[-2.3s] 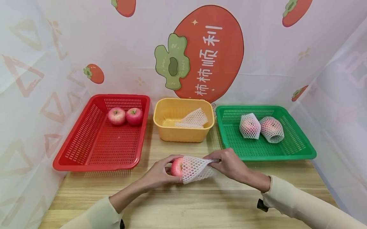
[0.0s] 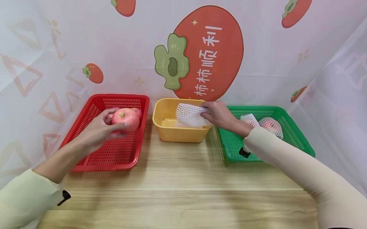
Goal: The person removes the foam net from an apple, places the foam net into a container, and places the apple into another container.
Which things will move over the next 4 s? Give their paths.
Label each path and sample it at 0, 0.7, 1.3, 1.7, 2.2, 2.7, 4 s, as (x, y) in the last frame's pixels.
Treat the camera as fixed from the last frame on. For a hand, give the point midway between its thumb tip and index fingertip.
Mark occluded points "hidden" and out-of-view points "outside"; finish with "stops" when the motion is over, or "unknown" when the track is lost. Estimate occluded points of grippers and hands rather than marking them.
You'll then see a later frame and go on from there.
red apple: (126, 120) (114, 120) (112, 128) stops
white foam net: (250, 120) (250, 120) (250, 120) (250, 120) (250, 120) (245, 126) (242, 123)
left hand: (121, 117) (111, 117) (110, 123) (111, 127) stops
right hand: (196, 113) (193, 116) (210, 107) (239, 109) (250, 125) (247, 129) (243, 125)

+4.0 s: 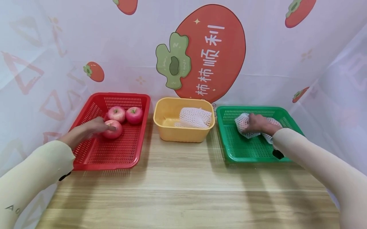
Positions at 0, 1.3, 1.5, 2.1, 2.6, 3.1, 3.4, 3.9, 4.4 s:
red apple: (248, 125) (237, 121) (230, 126) (218, 140) (208, 156) (201, 168) (198, 170) (195, 173) (192, 173)
white foam net: (245, 125) (235, 119) (228, 126) (217, 140) (206, 155) (199, 167) (197, 170) (193, 172) (192, 173)
left hand: (110, 128) (120, 114) (127, 118) (151, 132) (164, 148) (171, 160) (176, 165) (182, 169) (183, 174)
right hand: (244, 125) (235, 122) (228, 127) (214, 141) (204, 156) (199, 168) (195, 170) (193, 172) (190, 174)

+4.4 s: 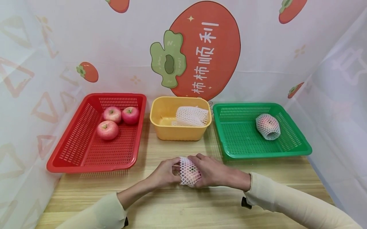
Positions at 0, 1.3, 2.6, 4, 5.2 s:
red apple: (189, 172) (184, 171) (174, 169) (145, 136) (127, 122)
white foam net: (189, 172) (188, 170) (201, 149) (182, 104) (166, 112)
left hand: (181, 173) (181, 174) (176, 169) (144, 134) (125, 121)
right hand: (188, 172) (190, 169) (206, 148) (186, 104) (167, 107)

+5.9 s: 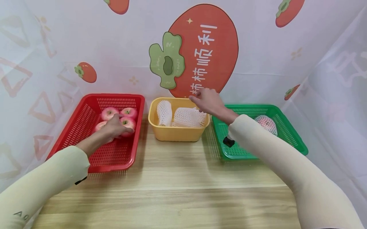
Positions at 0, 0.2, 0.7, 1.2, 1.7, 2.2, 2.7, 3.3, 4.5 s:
red apple: (265, 125) (265, 125) (265, 125) (265, 125) (265, 125) (262, 127) (262, 126) (259, 125) (232, 121)
white foam net: (267, 126) (267, 126) (267, 126) (267, 126) (267, 126) (262, 128) (262, 128) (259, 127) (229, 122)
left hand: (125, 124) (125, 124) (125, 129) (125, 130) (124, 126) (123, 119) (125, 120) (128, 121) (161, 140)
right hand: (189, 100) (200, 99) (238, 103) (265, 113) (265, 118) (264, 123) (261, 127) (257, 125) (232, 121)

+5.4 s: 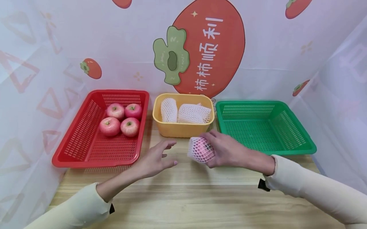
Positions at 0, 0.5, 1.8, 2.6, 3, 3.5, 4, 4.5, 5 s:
red apple: (203, 150) (196, 161) (190, 166) (186, 166) (183, 165) (179, 164) (174, 162) (165, 151) (149, 140)
white foam net: (201, 149) (194, 161) (190, 167) (190, 168) (188, 166) (193, 163) (202, 137) (192, 108) (190, 101)
left hand: (174, 153) (175, 158) (184, 167) (185, 168) (182, 167) (181, 166) (176, 163) (166, 152) (149, 139)
right hand: (200, 151) (194, 162) (187, 167) (186, 168) (188, 166) (195, 158) (204, 132) (199, 105) (193, 95)

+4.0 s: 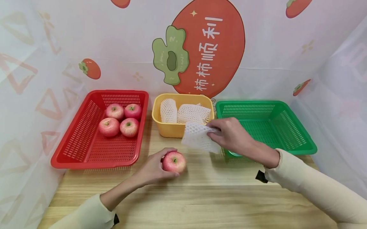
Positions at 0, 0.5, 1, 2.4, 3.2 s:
red apple: (174, 163) (165, 152) (149, 141) (121, 142) (126, 146)
white foam net: (201, 137) (192, 109) (189, 101) (193, 105) (187, 115)
left hand: (175, 163) (166, 153) (148, 140) (119, 140) (124, 145)
right hand: (203, 133) (199, 106) (192, 96) (189, 100) (185, 116)

